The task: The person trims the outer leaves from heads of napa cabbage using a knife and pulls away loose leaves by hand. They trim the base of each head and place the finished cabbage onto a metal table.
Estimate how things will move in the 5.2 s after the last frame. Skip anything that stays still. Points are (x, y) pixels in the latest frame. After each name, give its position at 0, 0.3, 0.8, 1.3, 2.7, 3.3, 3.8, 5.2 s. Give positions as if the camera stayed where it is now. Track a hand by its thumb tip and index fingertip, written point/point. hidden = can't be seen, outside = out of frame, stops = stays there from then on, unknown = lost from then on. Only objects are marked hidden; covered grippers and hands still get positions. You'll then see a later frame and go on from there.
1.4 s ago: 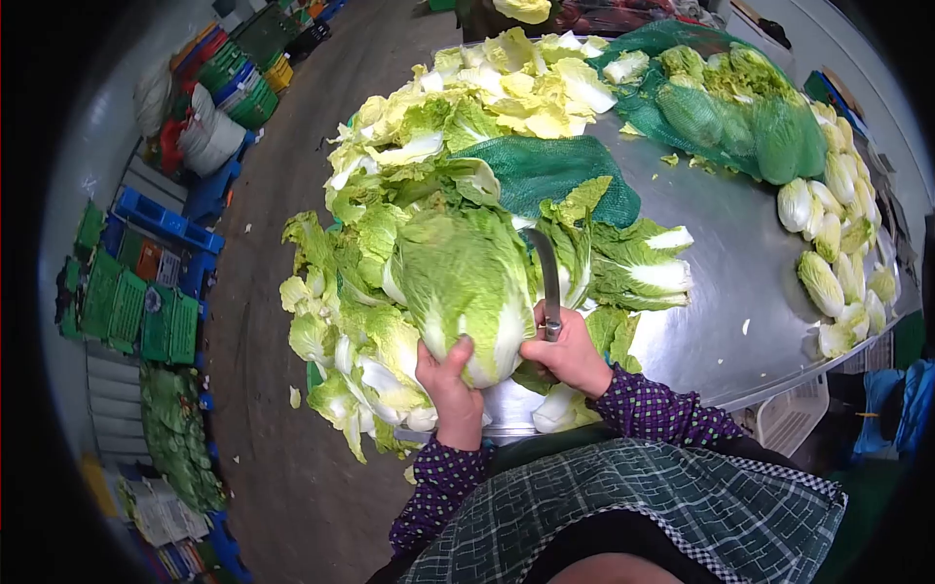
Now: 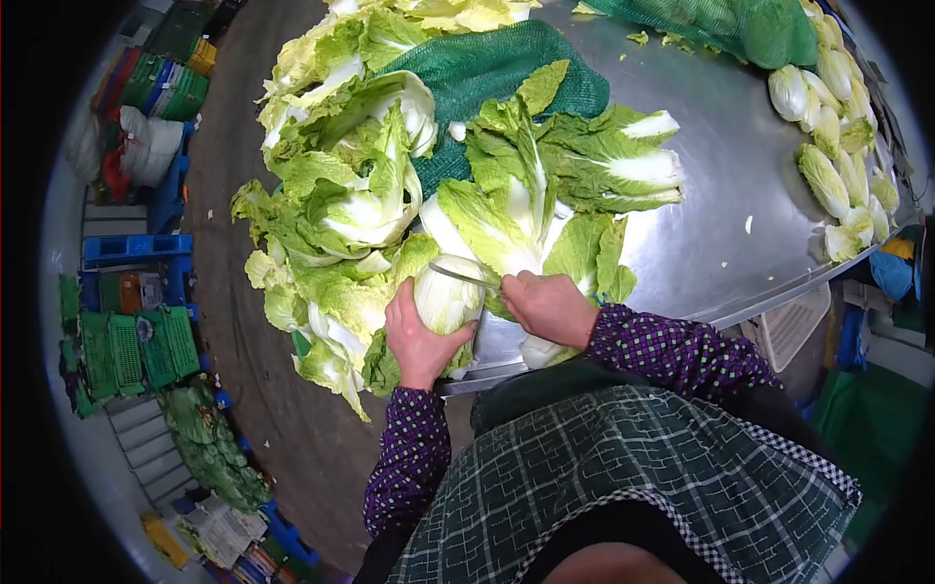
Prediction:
curved knife: (479, 279) (473, 262) (514, 203) hidden (584, 66) (473, 247) (475, 229) (487, 227)
napa cabbage head: (447, 295) (451, 291) (477, 266) (484, 343) (479, 356) (434, 282) (439, 289) (424, 304)
green outer cabbage leaves: hidden hidden hidden hidden (397, 275) (339, 359) stops
left hand: (466, 326)/(410, 281) (468, 319)/(419, 282) (503, 300)/(416, 274) (441, 369)/(419, 336) (322, 281)/(332, 232) (451, 312)/(436, 287) (438, 331)/(408, 298) (432, 348)/(383, 307)
right hand: (508, 304)/(516, 292) (507, 282)/(503, 272) (522, 253)/(508, 248) (504, 282)/(504, 233) (505, 163)/(503, 153) (467, 300)/(471, 265) (485, 305)/(478, 248) (473, 311)/(462, 265)

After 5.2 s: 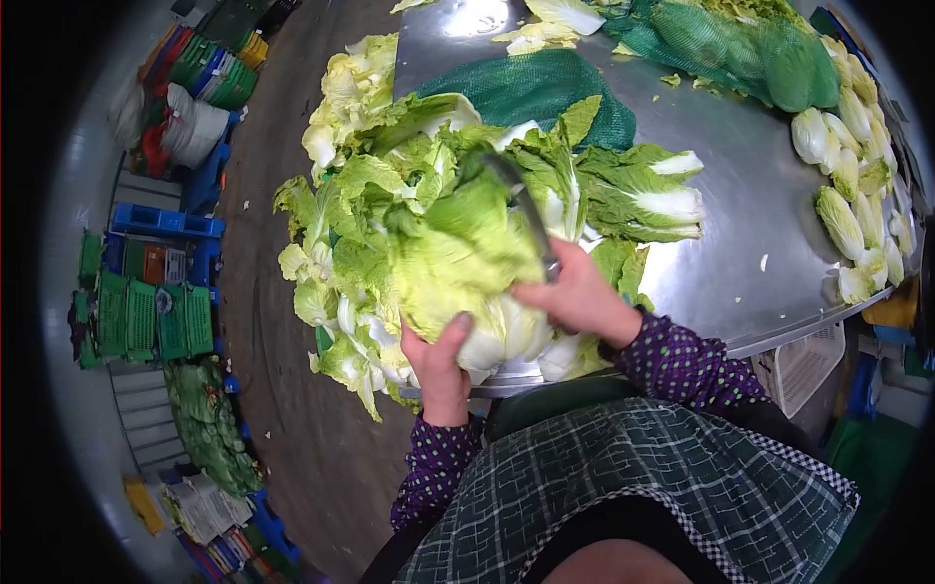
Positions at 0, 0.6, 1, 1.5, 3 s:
curved knife: (532, 219) (530, 240) (582, 235) (570, 222) (833, 244)
napa cabbage head: (470, 277) (489, 252) (542, 262) (516, 257) hidden
pale yellow-green cabbage leaves: hidden hidden (423, 255) (448, 276) hidden
left hand: (473, 314)/(431, 279) (505, 294)/(468, 264) (405, 329)/(428, 263) (422, 291)/(446, 264) (653, 274)/(638, 205)
right hand: (513, 288)/(507, 251) (526, 287)/(542, 264) (573, 270)/(586, 248) (526, 291)/(525, 274) (814, 253)/(828, 259)

